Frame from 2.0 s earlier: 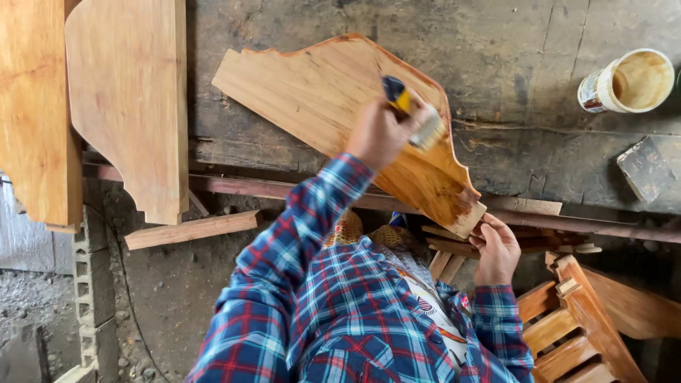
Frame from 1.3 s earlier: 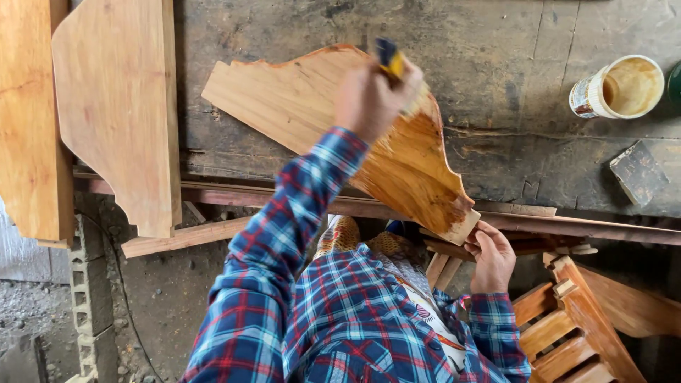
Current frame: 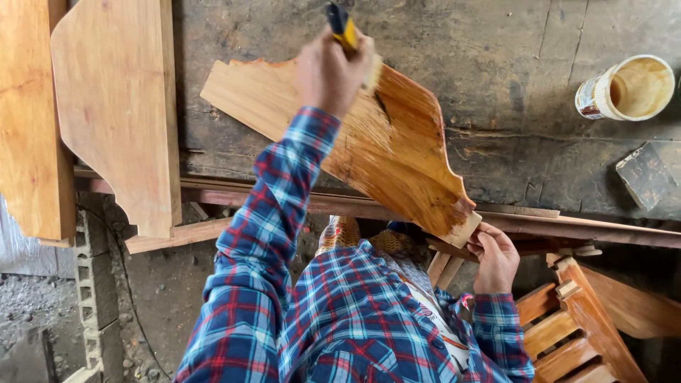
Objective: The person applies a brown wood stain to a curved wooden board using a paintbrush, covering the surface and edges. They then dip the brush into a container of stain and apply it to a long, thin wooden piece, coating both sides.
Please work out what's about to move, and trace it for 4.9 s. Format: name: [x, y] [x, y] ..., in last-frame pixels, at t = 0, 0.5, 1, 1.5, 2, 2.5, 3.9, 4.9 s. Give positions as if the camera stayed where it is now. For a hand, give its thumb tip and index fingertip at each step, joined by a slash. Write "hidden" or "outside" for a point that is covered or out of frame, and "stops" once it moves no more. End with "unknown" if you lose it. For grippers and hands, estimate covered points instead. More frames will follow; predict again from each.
paintbrush with yellow and dark blue handle: [352, 45] [373, 64] [408, 112] [322, 83] [379, 123] [372, 125] [293, 23] [296, 31]
left hand: [368, 37]/[359, 43] [386, 54]/[377, 80] [425, 120]/[414, 112] [334, 72]/[318, 72] [374, 120]/[377, 112] [373, 116]/[369, 110] [306, 17]/[294, 26] [308, 27]/[307, 30]

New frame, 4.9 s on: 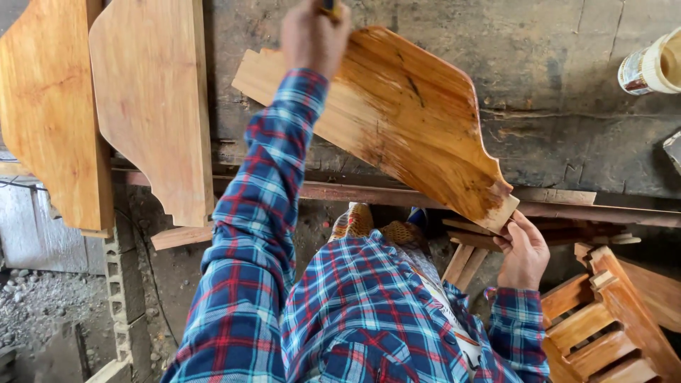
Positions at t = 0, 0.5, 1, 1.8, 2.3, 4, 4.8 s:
paintbrush with yellow and dark blue handle: [332, 13] [415, 87] [368, 56] [351, 10] [484, 113] [398, 169] [379, 126]
left hand: [344, 8]/[342, 11] [425, 90]/[418, 72] [372, 53]/[368, 44] outside/[353, 12] [502, 135]/[492, 128] [410, 163]/[407, 155] [379, 128]/[378, 119]

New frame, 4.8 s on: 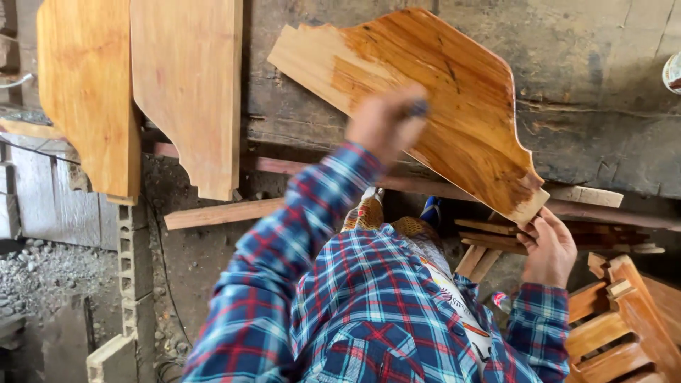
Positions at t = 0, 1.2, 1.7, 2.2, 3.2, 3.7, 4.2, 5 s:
paintbrush with yellow and dark blue handle: [416, 109] [429, 170] [311, 98] [475, 165] [394, 103] [477, 95] [338, 31] [350, 53]
curved wooden board with brown stain: [417, 98] [417, 95] [417, 95] [437, 89] stops
left hand: [416, 110]/[416, 100] [447, 173]/[445, 166] [323, 89]/[321, 97] [486, 164]/[481, 159] [401, 94]/[397, 107] [481, 86]/[479, 80] [353, 26]/[349, 34] [364, 52]/[359, 49]
right hand: [539, 220]/[541, 211] [529, 219]/[525, 214] [536, 216]/[536, 211] [574, 193]/[580, 194] stops

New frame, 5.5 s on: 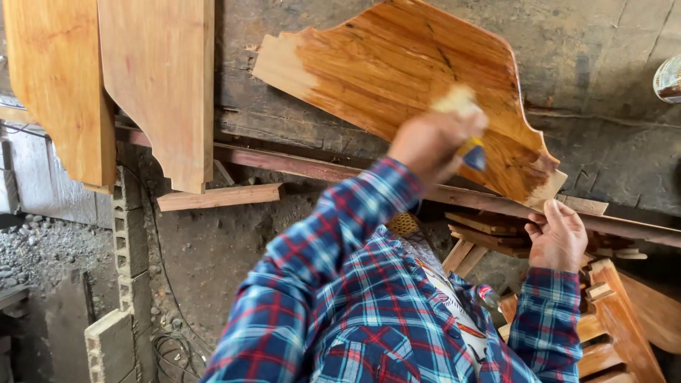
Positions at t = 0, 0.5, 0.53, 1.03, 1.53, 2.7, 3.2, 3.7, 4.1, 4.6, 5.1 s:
paintbrush with yellow and dark blue handle: [466, 133] [427, 45] [419, 33] [548, 134] [466, 24] [317, 87] [346, 71] [348, 58] [352, 88] [265, 78] [329, 116]
curved wooden board with brown stain: [417, 83] [421, 89] [418, 87] [417, 86] [424, 96] [417, 89] [419, 88] [423, 88] stops
left hand: [463, 130]/[474, 123] [444, 43]/[440, 46] [432, 29]/[432, 36] [551, 128]/[554, 129] [497, 26]/[482, 45] [335, 85]/[330, 84] [357, 73]/[352, 66] [357, 49]/[354, 42] [359, 81]/[353, 75] [278, 77]/[281, 78] [339, 111]/[333, 112]

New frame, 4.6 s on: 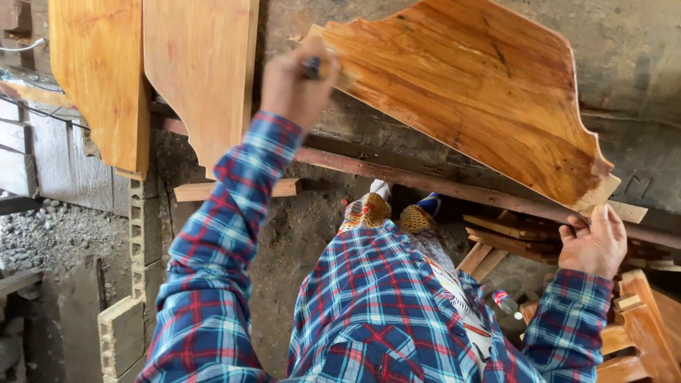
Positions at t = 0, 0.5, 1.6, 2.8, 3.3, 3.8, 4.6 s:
paintbrush with yellow and dark blue handle: [319, 67] [384, 108] [413, 116] [484, 45] [515, 52] [500, 24] [392, 86]
left hand: [332, 67]/[337, 68] [394, 103]/[388, 104] [430, 116]/[430, 107] [504, 45]/[501, 44] [538, 50]/[542, 46] [517, 26]/[514, 21] [403, 76]/[405, 68]

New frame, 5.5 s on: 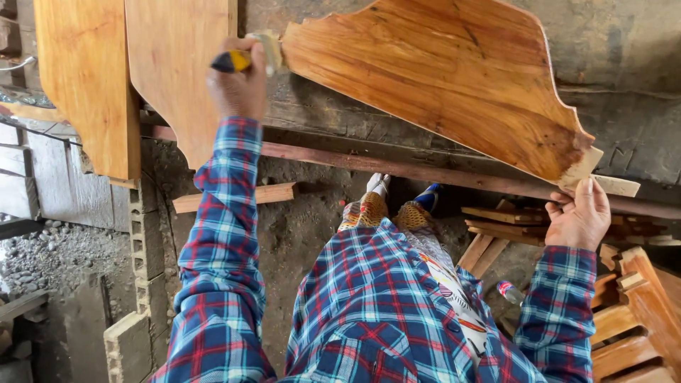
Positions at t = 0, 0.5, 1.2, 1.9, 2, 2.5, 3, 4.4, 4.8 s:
paintbrush with yellow and dark blue handle: [247, 60] [532, 177] [286, 20] [565, 100] [586, 116] [403, 8] [581, 73] outside outside
left hand: [260, 46]/[259, 50] [531, 186]/[545, 165] [303, 8]/[297, 11] [583, 102]/[578, 106] [609, 124]/[601, 122] [427, 6]/[423, 3] [608, 82]/[600, 74] outside outside
right hand: [586, 181]/[585, 180] [588, 179]/[585, 180] [588, 181]/[587, 179] [585, 182]/[584, 177] [583, 181]/[584, 175] [574, 176]/[582, 162] [561, 186]/[577, 169] [571, 189]/[576, 170] [571, 187]/[577, 170]

